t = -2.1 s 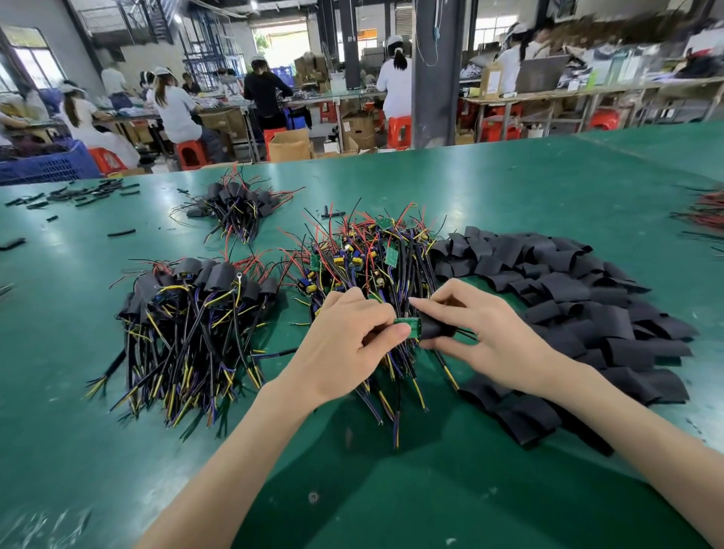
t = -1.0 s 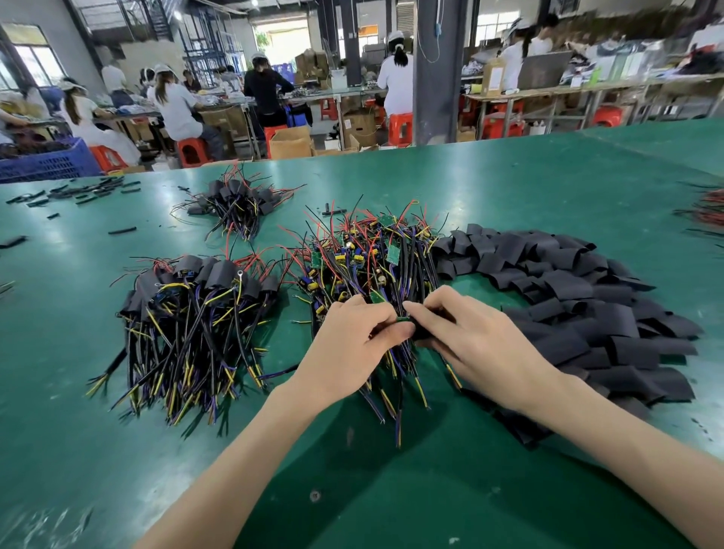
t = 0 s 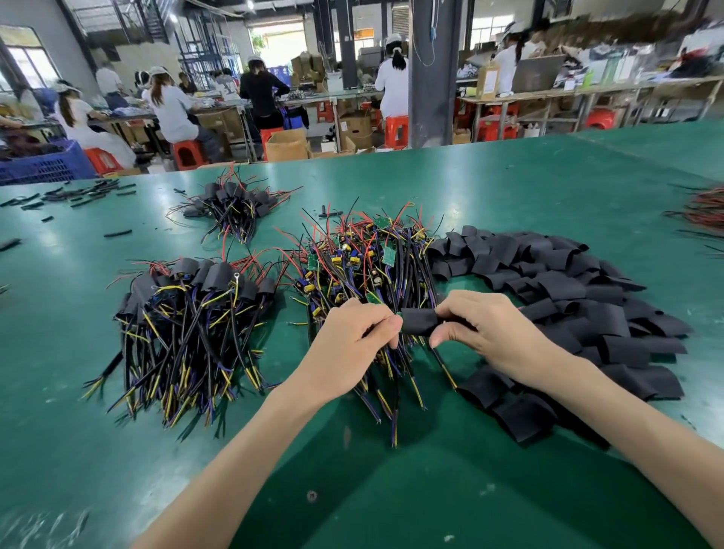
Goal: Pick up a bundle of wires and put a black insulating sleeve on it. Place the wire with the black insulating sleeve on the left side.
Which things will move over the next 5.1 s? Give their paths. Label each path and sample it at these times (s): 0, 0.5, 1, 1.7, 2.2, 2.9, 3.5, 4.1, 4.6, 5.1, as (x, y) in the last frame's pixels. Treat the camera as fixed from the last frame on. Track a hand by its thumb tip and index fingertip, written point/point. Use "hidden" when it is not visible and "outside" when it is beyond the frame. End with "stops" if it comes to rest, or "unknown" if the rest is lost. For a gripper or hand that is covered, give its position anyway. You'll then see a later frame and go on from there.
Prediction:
wire bundle with circuit board: (399, 324) (398, 330) (381, 314) (205, 325) hidden hidden hidden hidden hidden hidden
black insulating sleeve: (419, 321) (416, 325) (401, 311) hidden hidden hidden hidden hidden hidden hidden
wire bundle with circuit board: hidden hidden hidden hidden (361, 262) (301, 96) (329, 286) (337, 293) stops
black insulating sleeve: hidden hidden hidden hidden hidden (473, 265) (447, 280) (437, 282) stops
left hand: (395, 317)/(393, 348) (400, 323)/(403, 350) (382, 313)/(390, 313) (238, 303)/(235, 293) (392, 245)/(377, 250) (289, 81)/(300, 56) (329, 282)/(339, 295) (338, 288)/(345, 308) (332, 280)/(338, 302) (337, 285)/(343, 305)
right hand: (424, 335)/(437, 325) (425, 333)/(431, 321) (410, 343)/(408, 279) (506, 303)/(510, 274) (485, 289)/(474, 263) (476, 275)/(458, 258) (449, 292)/(440, 269) (455, 295)/(425, 272) (454, 296)/(425, 272) (441, 291)/(428, 269)

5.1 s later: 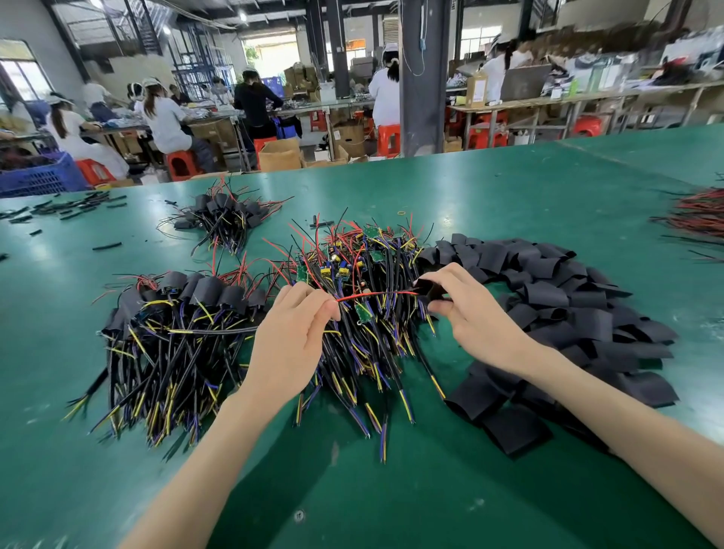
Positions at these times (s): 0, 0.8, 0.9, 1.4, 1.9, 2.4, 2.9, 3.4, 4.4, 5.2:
wire bundle with circuit board: (325, 304) (369, 319) (374, 318) (375, 317) (372, 318) (374, 327) (372, 333) (201, 293) (194, 324) (194, 324)
black insulating sleeve: (430, 290) (408, 317) (414, 312) (410, 313) (411, 317) (405, 326) (398, 328) (221, 251) (216, 292) (216, 292)
wire bundle with circuit board: hidden hidden hidden hidden hidden hidden hidden hidden (355, 250) (306, 168)
black insulating sleeve: hidden hidden hidden hidden hidden hidden hidden hidden (486, 285) (473, 274)
left hand: (324, 298)/(331, 318) (374, 326)/(371, 277) (375, 328)/(376, 305) (369, 325)/(370, 315) (365, 322)/(367, 311) (370, 330)/(371, 316) (347, 351)/(368, 307) (203, 284)/(201, 263) (377, 233)/(362, 242) (331, 148)/(330, 171)
right hand: (430, 302)/(417, 281) (416, 315)/(407, 312) (419, 309)/(412, 308) (408, 328)/(400, 298) (404, 331)/(396, 303) (401, 339)/(392, 312) (397, 338)/(388, 313) (433, 300)/(446, 248) (499, 303)/(486, 274) (470, 271)/(463, 269)

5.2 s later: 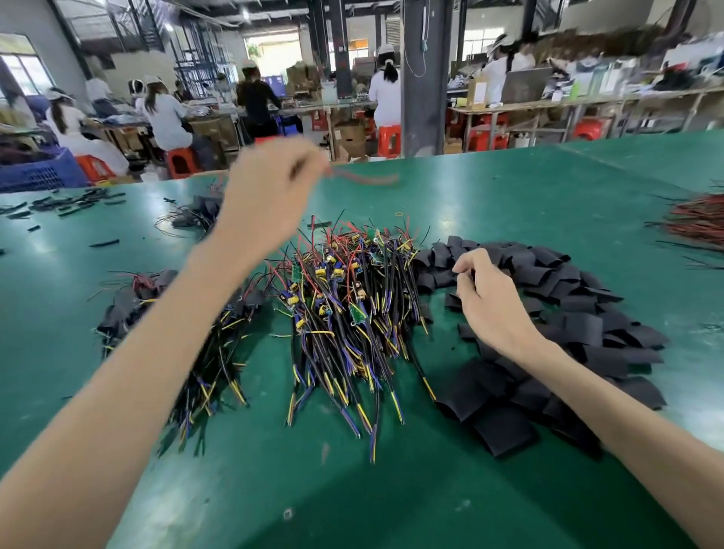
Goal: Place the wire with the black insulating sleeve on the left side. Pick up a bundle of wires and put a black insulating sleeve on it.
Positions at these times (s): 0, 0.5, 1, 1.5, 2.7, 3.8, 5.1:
wire bundle with circuit board: (300, 170) (322, 304) (331, 314) (334, 317) (338, 321) (369, 314) (373, 327)
black insulating sleeve: (466, 277) (444, 301) (434, 303) (432, 302) (426, 311) (427, 301) (405, 326)
left hand: (325, 151)/(324, 173) (320, 301)/(322, 309) (340, 309)/(340, 318) (342, 311)/(344, 318) (342, 315)/(340, 327) (370, 343)/(366, 303) (366, 330)/(367, 314)
right hand: (463, 274)/(456, 272) (436, 315)/(431, 258) (429, 315)/(410, 284) (422, 319)/(412, 284) (427, 325)/(400, 297) (424, 309)/(417, 296) (402, 342)/(386, 309)

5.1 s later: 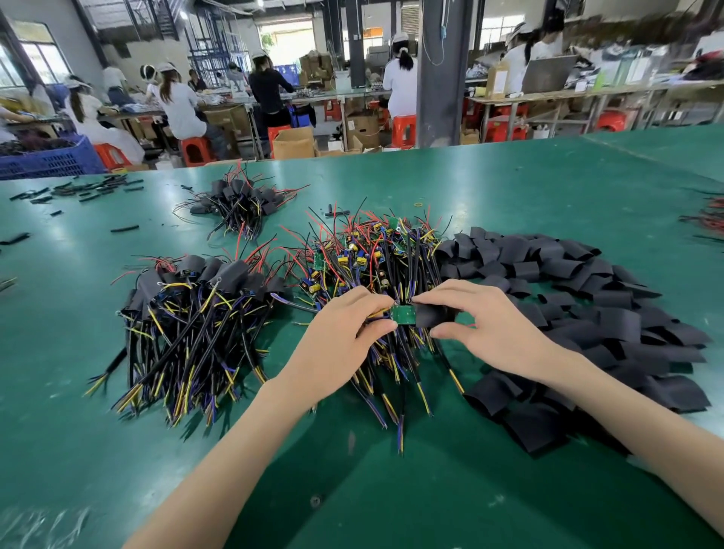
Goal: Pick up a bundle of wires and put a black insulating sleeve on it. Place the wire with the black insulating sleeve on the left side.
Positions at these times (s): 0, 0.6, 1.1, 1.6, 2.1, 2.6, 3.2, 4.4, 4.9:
wire bundle with circuit board: (400, 315) (398, 314) (393, 316) (325, 267) (222, 299) stops
black insulating sleeve: (432, 315) (421, 317) (418, 317) (360, 243) (246, 265) (251, 268) stops
wire bundle with circuit board: hidden hidden hidden hidden hidden hidden (322, 269) (317, 169) (326, 304)
left hand: (393, 317)/(393, 302) (396, 316)/(396, 301) (402, 325)/(392, 316) (339, 265)/(338, 244) (228, 289)/(230, 267) (266, 271)/(232, 242) (332, 253)/(321, 265) (315, 179)/(324, 188) (345, 314)/(320, 295)
right hand: (429, 330)/(413, 297) (422, 332)/(409, 300) (426, 329)/(408, 300) (476, 289)/(465, 244) (488, 297)/(478, 274) (485, 293)/(485, 272) (481, 290)/(482, 270) stops

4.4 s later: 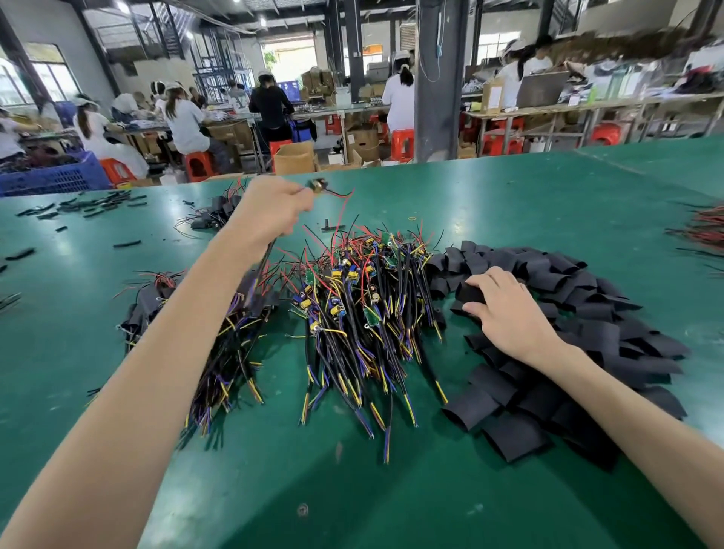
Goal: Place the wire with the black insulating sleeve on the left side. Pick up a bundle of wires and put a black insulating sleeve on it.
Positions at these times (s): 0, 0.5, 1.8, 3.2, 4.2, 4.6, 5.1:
wire bundle with circuit board: (308, 190) (317, 318) (340, 307) (382, 327) (376, 333) (372, 333) (372, 341)
black insulating sleeve: (469, 293) (467, 293) (460, 287) (408, 324) (401, 329) (399, 327) (391, 338)
left hand: (306, 199)/(315, 207) (336, 327)/(312, 309) (336, 305)/(344, 302) (376, 330)/(384, 318) (373, 330)/(371, 343) (373, 330)/(361, 344) (376, 341)/(375, 352)
right hand: (465, 307)/(470, 285) (463, 306)/(467, 284) (457, 302)/(451, 279) (407, 335)/(402, 306) (402, 345)/(391, 309) (400, 346)/(389, 310) (395, 349)/(384, 315)

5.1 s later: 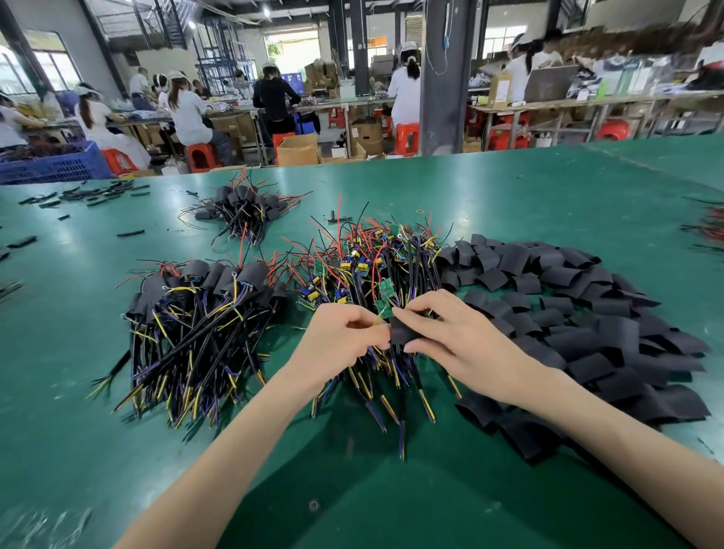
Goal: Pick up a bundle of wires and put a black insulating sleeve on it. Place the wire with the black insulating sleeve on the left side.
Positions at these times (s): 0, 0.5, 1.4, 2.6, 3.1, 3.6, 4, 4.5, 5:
wire bundle with circuit board: (385, 333) (220, 291) hidden hidden hidden hidden hidden hidden hidden
wire bundle with circuit board: hidden hidden (364, 300) (312, 277) (339, 299) (344, 305) (351, 309) (384, 321) (387, 317)
black insulating sleeve: hidden hidden hidden hidden hidden (473, 326) (454, 301) (430, 323) (476, 292)
left hand: (389, 333)/(388, 344) (216, 276)/(210, 253) (361, 295)/(374, 297) (319, 268)/(325, 263) (350, 292)/(354, 301) (352, 298)/(358, 305) (361, 304)/(366, 310) (395, 323)/(398, 322) (409, 347)/(399, 307)
right hand: (408, 341)/(396, 307) (498, 288)/(489, 273) (418, 304)/(419, 316) (513, 309)/(470, 296) (476, 342)/(460, 307) (462, 350)/(459, 323) (441, 320)/(442, 290) (422, 342)/(421, 317) (453, 295)/(456, 293)

